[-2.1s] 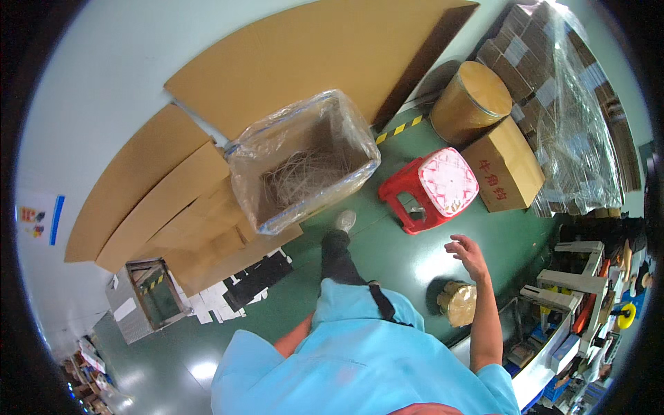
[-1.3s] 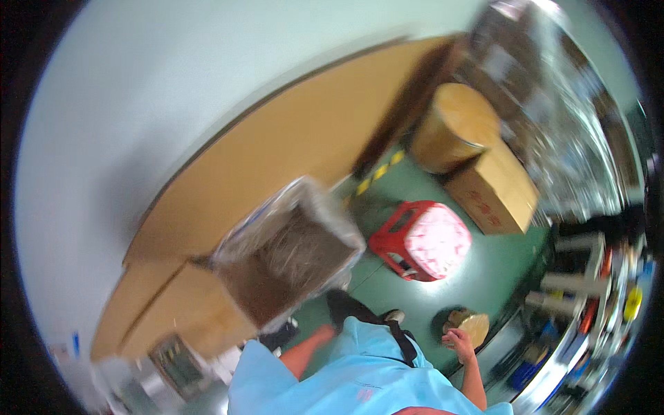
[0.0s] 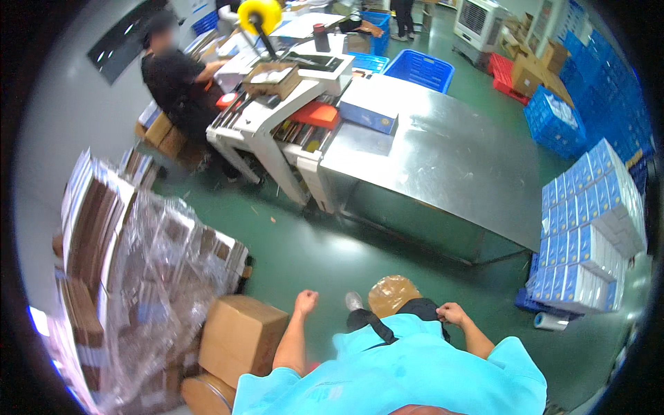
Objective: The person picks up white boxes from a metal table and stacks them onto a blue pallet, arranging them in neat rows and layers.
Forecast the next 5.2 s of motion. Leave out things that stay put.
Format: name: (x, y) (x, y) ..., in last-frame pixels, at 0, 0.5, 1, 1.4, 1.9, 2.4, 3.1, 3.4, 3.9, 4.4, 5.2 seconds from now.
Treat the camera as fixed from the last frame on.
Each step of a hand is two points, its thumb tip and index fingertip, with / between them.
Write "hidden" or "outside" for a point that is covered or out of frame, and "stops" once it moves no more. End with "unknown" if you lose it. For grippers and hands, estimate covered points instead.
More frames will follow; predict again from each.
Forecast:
white and blue carton: (369, 107) (369, 107) (369, 107) (373, 104) (376, 112) (371, 110) (375, 126) (354, 147) (405, 152) (503, 195) (488, 194)
left hand: (317, 294)/(316, 299) (335, 267)/(332, 271) (339, 188)/(332, 189) (389, 132)/(390, 114) (380, 163)/(378, 142) (388, 120)/(386, 105) (385, 153)/(401, 136) (336, 147)/(331, 138) (405, 143)/(400, 136) (465, 199)/(467, 190) (328, 262)/(328, 267)
right hand: (437, 311)/(439, 315) (443, 250)/(440, 260) (470, 235)/(463, 238) (448, 225)/(451, 235) (441, 230)/(441, 239) (458, 245)/(455, 254) (431, 261)/(429, 269) (430, 242)/(428, 248) (464, 272)/(461, 277) (515, 202)/(526, 203) (498, 190)/(513, 205)

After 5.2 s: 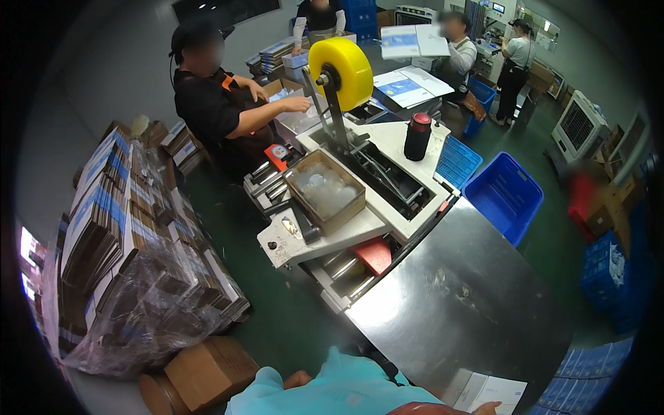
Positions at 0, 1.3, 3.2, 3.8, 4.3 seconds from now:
left hand: (311, 379)/(310, 379) (457, 347)/(465, 338) unknown

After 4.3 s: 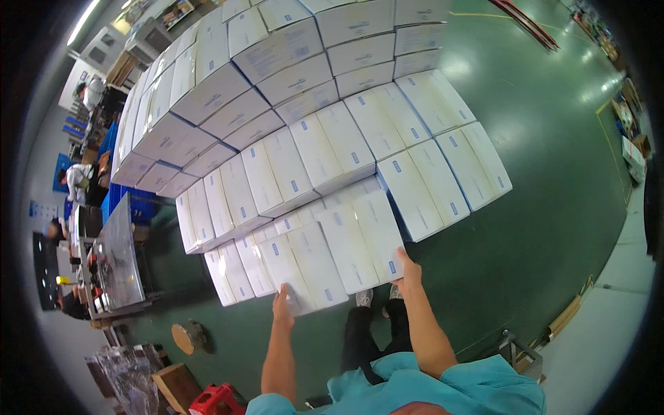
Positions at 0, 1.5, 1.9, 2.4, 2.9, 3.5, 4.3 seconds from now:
white and blue carton: (362, 241) (363, 215) stops
white and blue carton: (303, 269) (304, 240) stops
left hand: (283, 287)/(285, 286) (298, 271)/(280, 266) (396, 283)/(378, 264) (476, 216)/(463, 191) (488, 199)/(458, 181) (489, 207)/(457, 193) (489, 191)/(459, 176)
right hand: (399, 249)/(397, 250) (390, 275)/(388, 270) (489, 319)/(487, 319) (509, 235)/(503, 228) (499, 180)/(492, 182) (457, 128)/(444, 140) (489, 165)/(482, 171)

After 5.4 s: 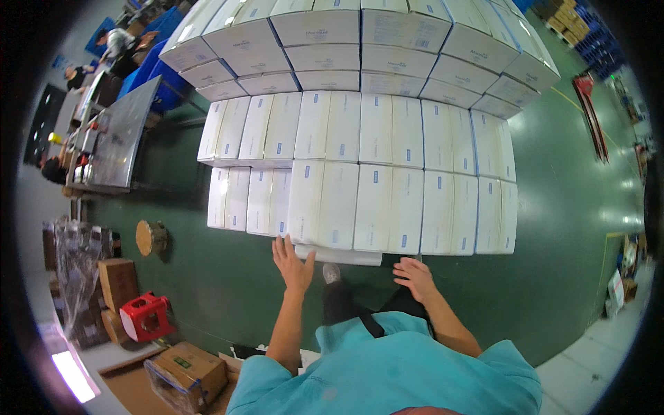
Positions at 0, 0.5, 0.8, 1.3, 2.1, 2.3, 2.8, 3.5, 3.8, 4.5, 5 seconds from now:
left hand: (312, 256)/(289, 237) (323, 246)/(309, 214) (344, 250)/(330, 226) (435, 291)/(428, 285) (444, 249)/(445, 247) (460, 265)/(454, 262) (473, 254)/(472, 255) (474, 254)/(472, 255) (484, 243)/(478, 248) (374, 353)/(378, 355) (311, 265)/(318, 267)
right hand: (405, 264)/(402, 262) (393, 255)/(385, 253) (400, 311)/(404, 302) (444, 353)/(439, 354) (498, 244)/(496, 240) (506, 242)/(498, 243) (490, 198)/(477, 209) (499, 215)/(487, 222) (507, 224)/(495, 229) (449, 272)/(448, 272) (397, 256)/(387, 261)

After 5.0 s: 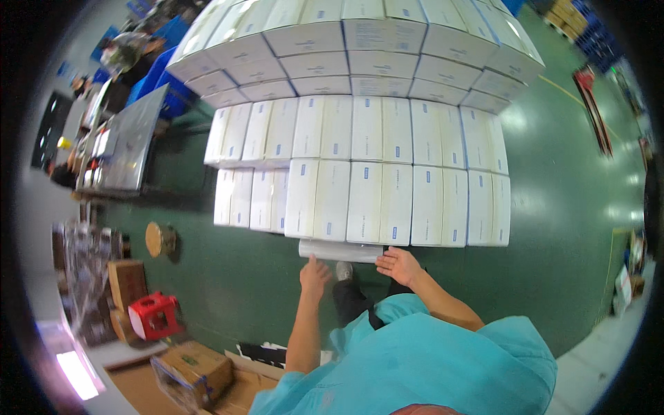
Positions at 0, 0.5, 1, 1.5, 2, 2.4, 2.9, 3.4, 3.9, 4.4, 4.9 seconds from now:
left hand: (310, 257)/(318, 260) (318, 228)/(324, 235) (366, 262)/(371, 271) (447, 257)/(443, 266) (462, 249)/(460, 253) (467, 252)/(464, 254) (450, 255)/(449, 259) (402, 277)/(396, 269) (293, 323)/(297, 320) (284, 360)/(288, 363) (222, 342)/(226, 344)
right hand: (392, 249)/(383, 254) (395, 246)/(385, 246) (433, 251)/(427, 247) (508, 225)/(511, 221) (496, 215)/(484, 219) (495, 174)/(479, 183) (511, 211)/(501, 221) (487, 225)/(497, 220) (389, 229)/(383, 229) (324, 234)/(322, 235) (201, 277)/(207, 277)

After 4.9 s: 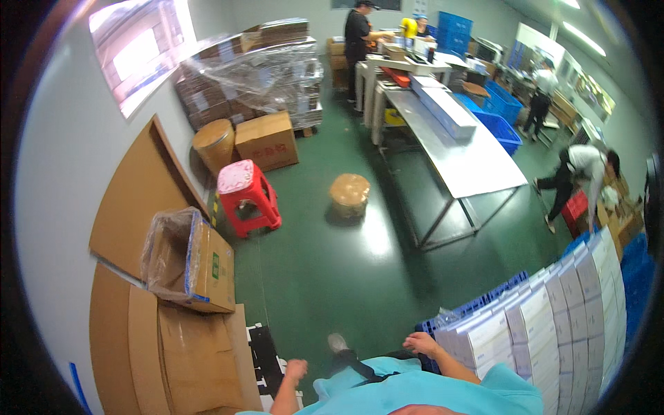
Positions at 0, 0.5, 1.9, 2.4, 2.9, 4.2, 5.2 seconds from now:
white and blue carton: (455, 118) (455, 118) (455, 118) (455, 118) (455, 118) (455, 118) (438, 128)
left hand: (304, 364)/(305, 369) (273, 343)/(276, 347) (281, 284)/(286, 287) (248, 227)/(254, 229) (302, 174)/(300, 177) (438, 134)/(442, 130) (455, 121)/(457, 118)
right hand: (407, 341)/(405, 343) (398, 306)/(401, 309) (215, 227)/(219, 225) (224, 209)/(220, 206) (239, 250)/(239, 249) (402, 227)/(399, 231) (414, 164)/(412, 173)

